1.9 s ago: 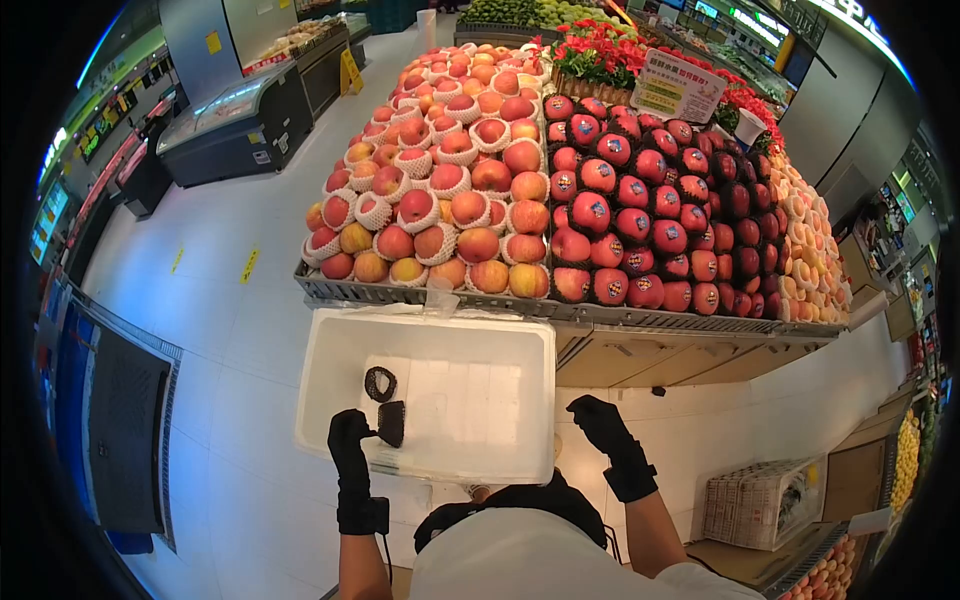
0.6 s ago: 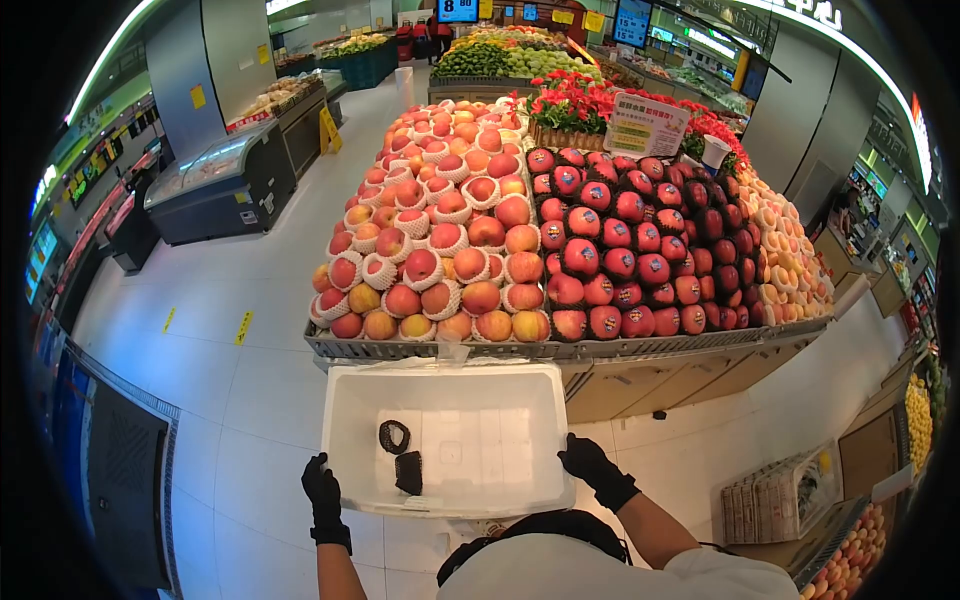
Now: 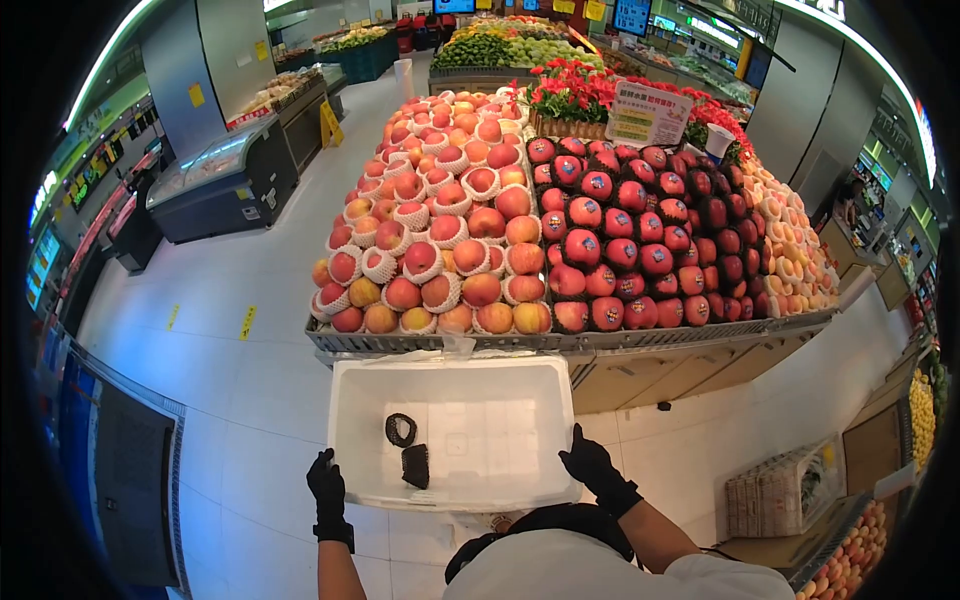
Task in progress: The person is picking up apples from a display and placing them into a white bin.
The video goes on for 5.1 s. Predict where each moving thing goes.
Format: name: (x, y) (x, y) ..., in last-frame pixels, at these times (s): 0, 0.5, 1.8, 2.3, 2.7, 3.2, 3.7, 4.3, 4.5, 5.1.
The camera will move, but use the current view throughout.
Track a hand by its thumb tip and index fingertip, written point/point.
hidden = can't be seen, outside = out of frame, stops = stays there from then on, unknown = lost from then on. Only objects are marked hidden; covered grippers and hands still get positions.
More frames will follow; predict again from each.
white foam bin: (453, 432) (466, 432) (576, 432) (619, 428) (636, 422) (643, 431) (635, 433) (649, 428) stops
left hand: (335, 470)/(331, 453) (341, 474)/(337, 452) (446, 485)/(440, 462) (510, 484)/(499, 462) (542, 485)/(519, 459) (560, 493)/(532, 463) (557, 493)/(531, 463) (542, 489)/(521, 463) (544, 492)/(517, 473) (555, 491)/(534, 473)
right hand: (563, 456)/(581, 427) (571, 456)/(585, 425) (667, 446)/(678, 418) (708, 436)/(718, 422) (724, 423)/(729, 407) (731, 445)/(738, 432) (717, 462)/(721, 446) (732, 449)/(734, 439) (735, 438)/(741, 425) (727, 440)/(731, 428)

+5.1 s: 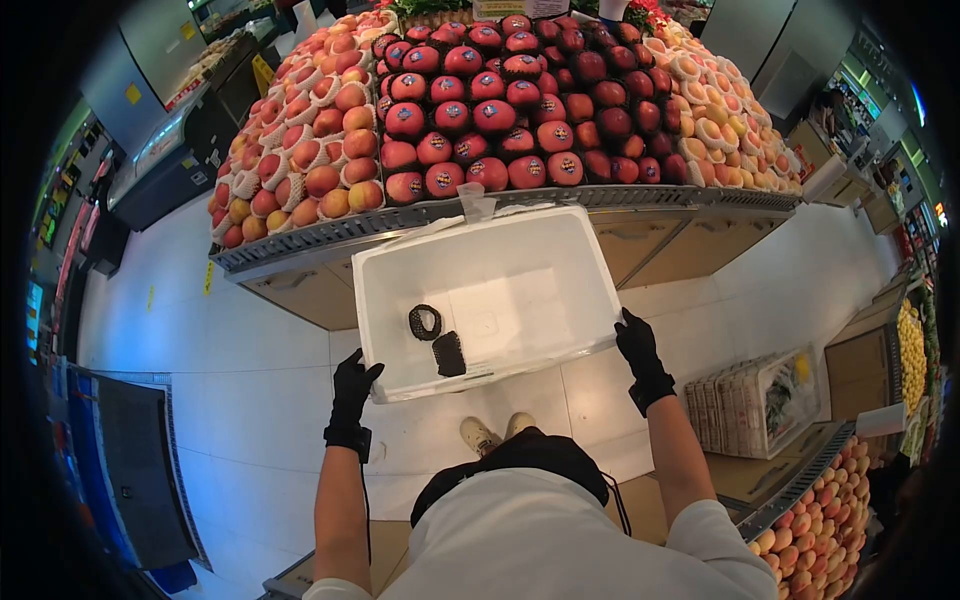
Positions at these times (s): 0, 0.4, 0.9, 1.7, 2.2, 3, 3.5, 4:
left hand: (382, 368)/(367, 350) (379, 368)/(368, 349) (368, 363)/(351, 344) (358, 356)/(341, 341) (353, 358)/(342, 349) (374, 357)/(357, 341) (381, 356)/(359, 346) (362, 355)/(352, 344)
right hand: (616, 324)/(624, 309) (617, 323)/(623, 306) (607, 346)/(614, 331) (600, 365)/(608, 360) (604, 360)/(613, 356) (616, 326)/(622, 321) (614, 324)/(626, 314) (579, 330)/(592, 313)

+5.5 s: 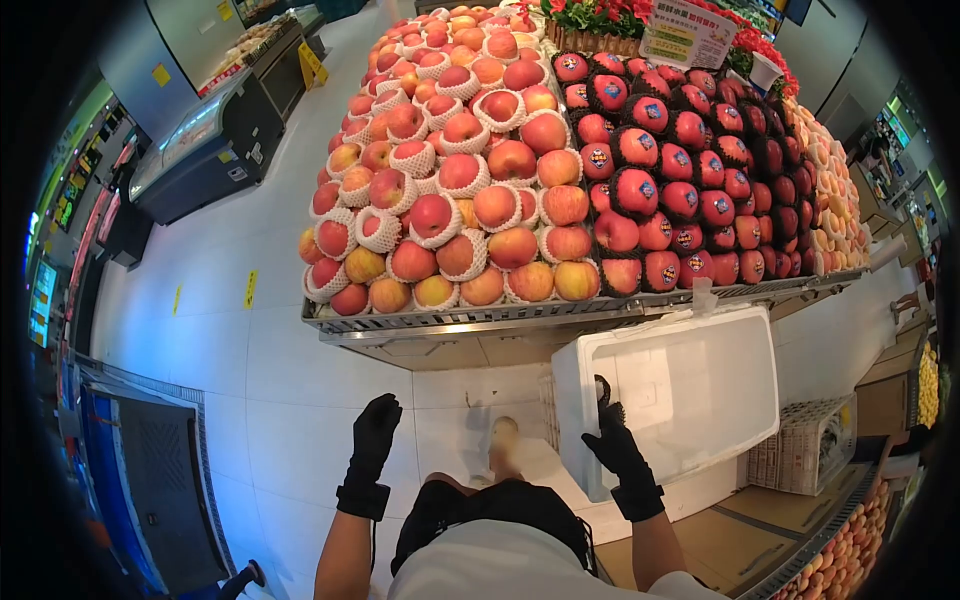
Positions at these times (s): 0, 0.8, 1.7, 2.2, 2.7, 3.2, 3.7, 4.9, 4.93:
left hand: (397, 412)/(393, 398) (294, 293)/(320, 301) (291, 235)/(300, 235) (325, 248)/(323, 244) (324, 240)/(317, 229) (336, 248)/(318, 207) (339, 237)/(319, 200) (454, 235)/(464, 204) (457, 235)/(467, 205)
right hand: (586, 438)/(595, 409) (549, 374)/(575, 351) (478, 245)/(487, 254) (501, 234)/(499, 231) (506, 225)/(505, 218) (433, 228)/(449, 190) (425, 233)/(447, 198) (628, 368)/(638, 363) (628, 380)/(637, 376)

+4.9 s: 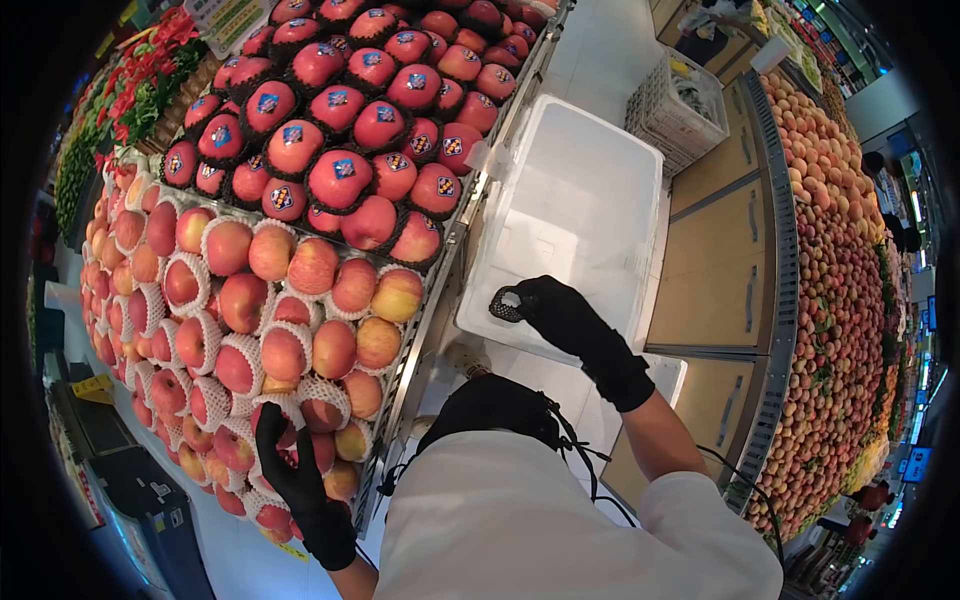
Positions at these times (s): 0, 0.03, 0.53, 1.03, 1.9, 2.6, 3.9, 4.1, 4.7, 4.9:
ring-shaped black foam net: (507, 304) (507, 304) (507, 304) (510, 306) (541, 177) stops
flat black foam net: hidden hidden (561, 289) (561, 289) (548, 290) (568, 194) stops
left hand: (303, 435)/(272, 409) (304, 432)/(274, 406) (349, 403)/(320, 369) (364, 390)/(336, 358) (349, 401)/(320, 373) (349, 407)/(321, 382) (308, 482)/(279, 469) (299, 499)/(284, 497) (297, 518)/(278, 512) (297, 515)/(278, 504)
right hand: (520, 308)/(520, 290) (529, 307)/(530, 291) (543, 284)/(550, 276) (523, 298)/(522, 297) (542, 272)/(542, 280) (571, 188)/(585, 189) (483, 191)/(479, 192) (406, 241)/(405, 239) (415, 316)/(411, 284) (474, 335)/(481, 294)

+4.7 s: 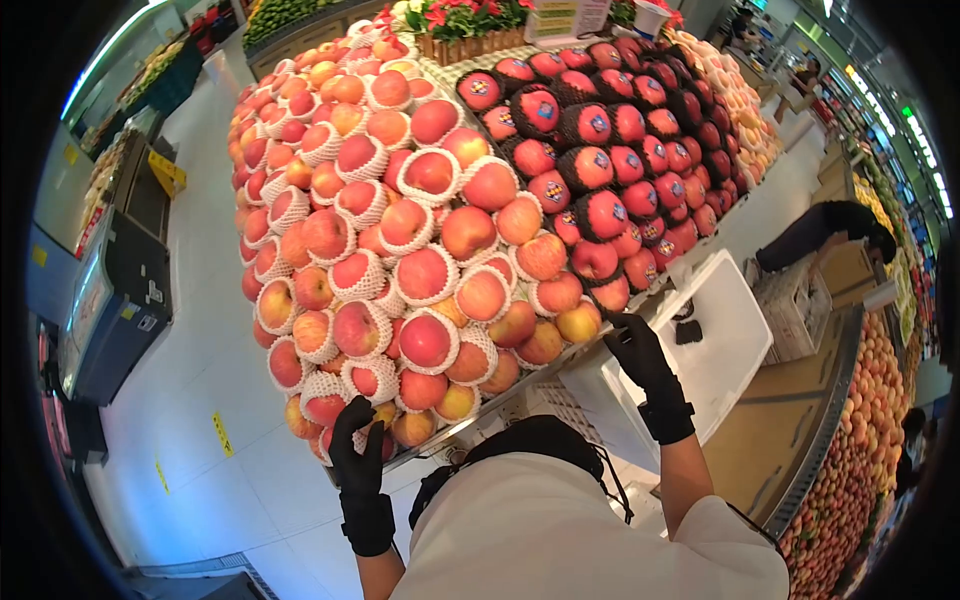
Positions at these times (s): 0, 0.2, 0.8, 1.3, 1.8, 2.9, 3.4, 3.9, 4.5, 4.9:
white foam bin: (690, 352) (690, 352) (702, 352) (696, 352) (695, 351) (693, 353) (693, 354) (687, 367) (667, 375) (672, 378)
left hand: (380, 428)/(366, 410) (386, 426)/(373, 404) (407, 418)/(400, 399) (448, 401)/(440, 377) (495, 399)/(492, 378) (463, 446)/(460, 431) (453, 453)/(448, 436) (450, 448)/(445, 431) (441, 446)/(436, 431) (438, 463)/(434, 446)
right hand: (606, 341)/(614, 319) (623, 382)/(640, 358) (643, 415)/(657, 396) (638, 415)/(649, 394) (640, 411)/(650, 392) (632, 408)/(647, 389) (632, 408)/(647, 388) (616, 407)/(632, 387) (596, 437)/(609, 417) (596, 441)/(608, 423)

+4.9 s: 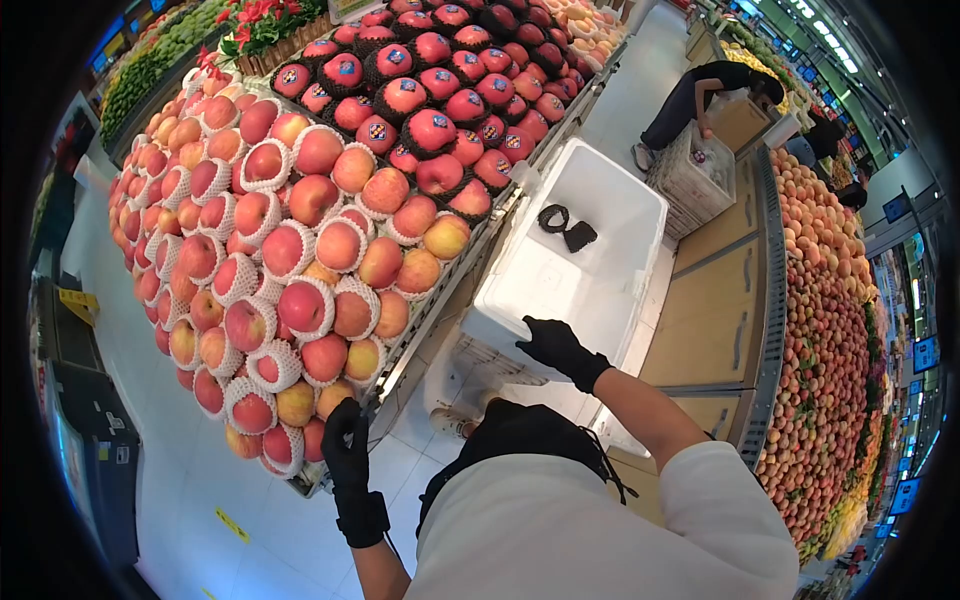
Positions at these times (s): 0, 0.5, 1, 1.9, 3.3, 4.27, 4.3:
white foam bin: (570, 255) (572, 261) (575, 263) (579, 228) (528, 244) stops
left hand: (364, 422)/(352, 406) (355, 440)/(341, 425) (369, 441)/(353, 425) (367, 378)/(356, 365) (287, 419)/(271, 402) (259, 429)/(252, 422) (260, 429)/(253, 422)
right hand: (521, 346)/(525, 323) (520, 335)/(527, 316) (517, 345)/(523, 327) (516, 337)/(503, 307) (466, 320)/(467, 277) (310, 302)/(302, 304) (305, 299)/(296, 301)

